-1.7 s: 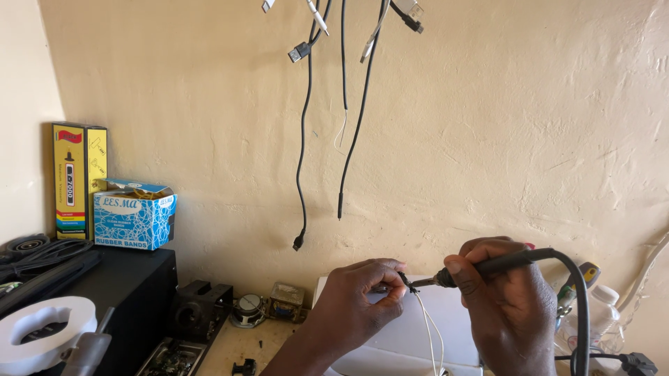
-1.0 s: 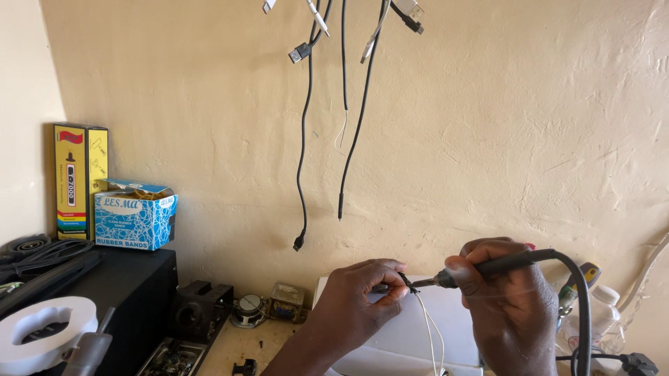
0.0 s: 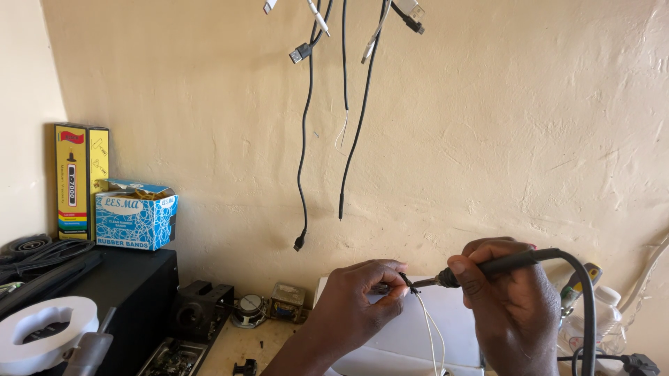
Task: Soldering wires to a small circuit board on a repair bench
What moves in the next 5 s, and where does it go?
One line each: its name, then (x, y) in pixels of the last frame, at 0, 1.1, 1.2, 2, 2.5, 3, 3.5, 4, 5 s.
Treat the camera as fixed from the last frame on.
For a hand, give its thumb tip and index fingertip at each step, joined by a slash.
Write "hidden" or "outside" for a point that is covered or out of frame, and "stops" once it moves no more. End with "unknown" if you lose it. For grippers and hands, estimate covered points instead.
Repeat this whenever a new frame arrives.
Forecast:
right hand: (458, 264)/(473, 265) (464, 261)/(477, 266) (465, 260)/(473, 275) (462, 260)/(475, 263) (462, 261)/(474, 263) (461, 260)/(472, 264) (468, 259)/(481, 261) (463, 263)/(473, 264) (471, 275)/(482, 271)

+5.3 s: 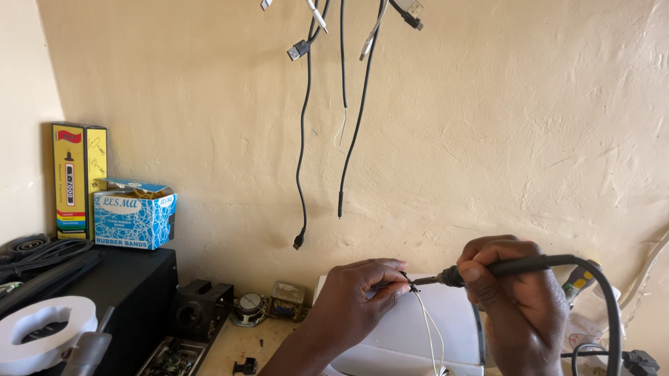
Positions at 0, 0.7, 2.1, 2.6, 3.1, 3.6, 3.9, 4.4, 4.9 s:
black soldering iron: (500, 268) (498, 269) (497, 275) (498, 277) (499, 275) (510, 275) (504, 243) (176, 302) (164, 354)
small black circuit board with white wires: (409, 281) (408, 281) (409, 281) (410, 282) (411, 281) (412, 283) (408, 288) (413, 295) (420, 296)
right hand: (468, 270)/(478, 268) (468, 267)/(476, 269) (467, 276)/(479, 272) (467, 278)/(479, 273) (469, 277)/(480, 273) (480, 271)/(489, 269) (473, 229)/(488, 231) (163, 319)/(164, 322) (164, 354)/(158, 343)

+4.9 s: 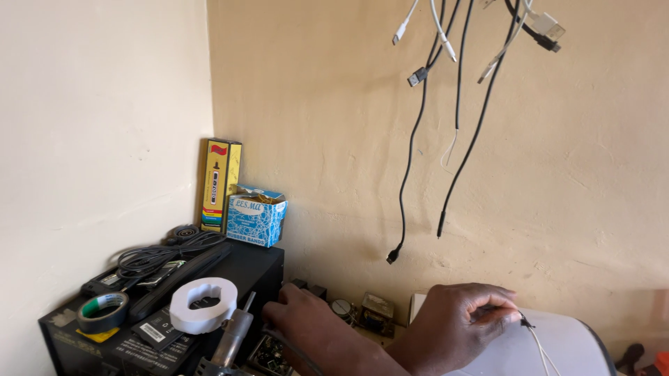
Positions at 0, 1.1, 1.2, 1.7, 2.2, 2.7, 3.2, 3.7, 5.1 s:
black soldering iron: (270, 330) hidden hidden hidden hidden hidden hidden hidden (278, 317)
small black circuit board with white wires: (522, 319) (505, 299) (504, 300) (498, 300) (499, 299) (491, 294) (494, 294) (496, 292) (501, 290)
short piece of solder wire: hidden hidden hidden hidden hidden (483, 296) (484, 294) hidden (364, 358)
left hand: (512, 316)/(515, 310) (494, 296)/(497, 294) (495, 295)/(498, 290) (494, 294)/(496, 290) (493, 292)/(495, 287) (482, 281)/(486, 279) (477, 281)/(476, 277) (486, 297)/(483, 296) (364, 309)/(369, 305)
right hand: (270, 329)/(265, 319) (494, 268)/(484, 272) (493, 270)/(485, 273) (496, 287)/(480, 283) (496, 296)/(483, 277) (499, 297)/(483, 277) (502, 297)/(490, 275) (504, 295)/(494, 275) (509, 290)/(498, 272)

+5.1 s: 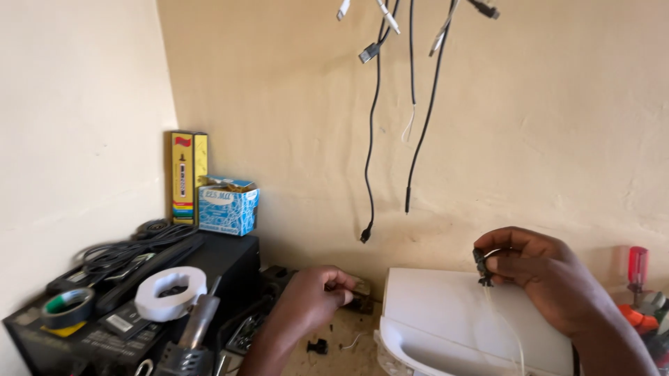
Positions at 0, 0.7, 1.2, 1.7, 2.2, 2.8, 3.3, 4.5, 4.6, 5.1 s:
small black circuit board with white wires: (482, 266) (484, 270) (473, 280) (469, 273) (471, 278) (465, 277) (464, 281) (461, 294) stops
left hand: (350, 294)/(356, 290) (441, 256)/(442, 258) (468, 271)/(466, 257) (462, 270)/(458, 258) (466, 270)/(461, 258) (460, 265)/(460, 255) (469, 272)/(465, 252) (479, 290)/(445, 281) stops
right hand: (489, 266)/(478, 250) (487, 268)/(476, 249) (482, 274)/(471, 258) (486, 278)/(467, 250) (485, 274)/(464, 253) (472, 278)/(460, 272) (475, 283)/(466, 274) (315, 348)/(316, 346) (313, 345)/(317, 343) (317, 360)/(305, 335)

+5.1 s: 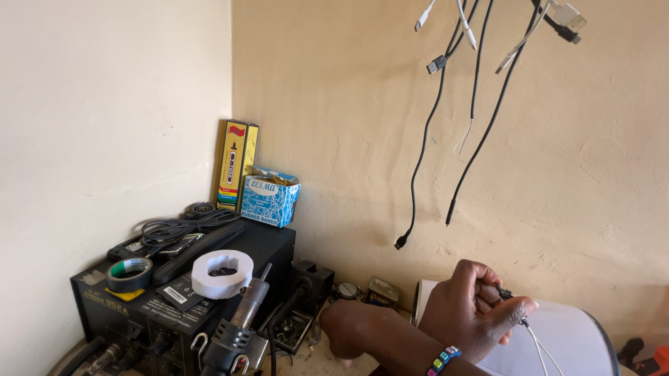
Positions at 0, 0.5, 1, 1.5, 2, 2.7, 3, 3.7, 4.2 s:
small black circuit board with white wires: (510, 304) (516, 304) (490, 335) hidden hidden hidden hidden hidden hidden
left hand: (531, 305)/(494, 290) (534, 304)/(499, 289) (510, 297)/(495, 299) (382, 260)/(384, 258) (356, 288)/(361, 290) (347, 286)/(354, 289) (347, 285)/(353, 288) (349, 279)/(353, 284) (379, 287)/(384, 284)
right hand: (345, 355)/(332, 329) (347, 365)/(339, 346) (335, 330)/(323, 323) (387, 309)/(386, 311) (334, 358)/(340, 362) (319, 359)/(331, 349) (323, 364)/(337, 356) (352, 330)/(339, 326) (387, 283)/(384, 280)

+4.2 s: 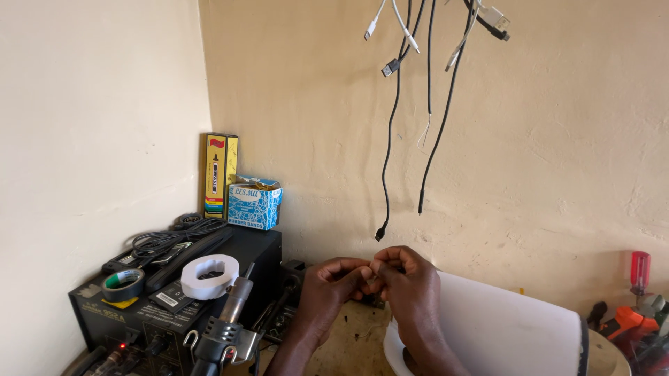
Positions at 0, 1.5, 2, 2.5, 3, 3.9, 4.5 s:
small black circuit board with white wires: hidden hidden hidden hidden hidden (472, 262) (454, 255)
white electric kettle: (489, 332) (489, 305) (472, 304) (454, 316) (418, 282) stops
left hand: (369, 270)/(373, 267) (504, 252)/(462, 253) (443, 252)/(437, 243) (407, 275)/(395, 270) outside (511, 284)/(492, 262) (488, 242)/(484, 249)
right hand: (376, 266)/(373, 264) (512, 234)/(504, 223) (504, 240)/(495, 233) (479, 251)/(466, 249) (474, 250)/(464, 249) (498, 237)/(500, 236) (491, 241)/(482, 239)

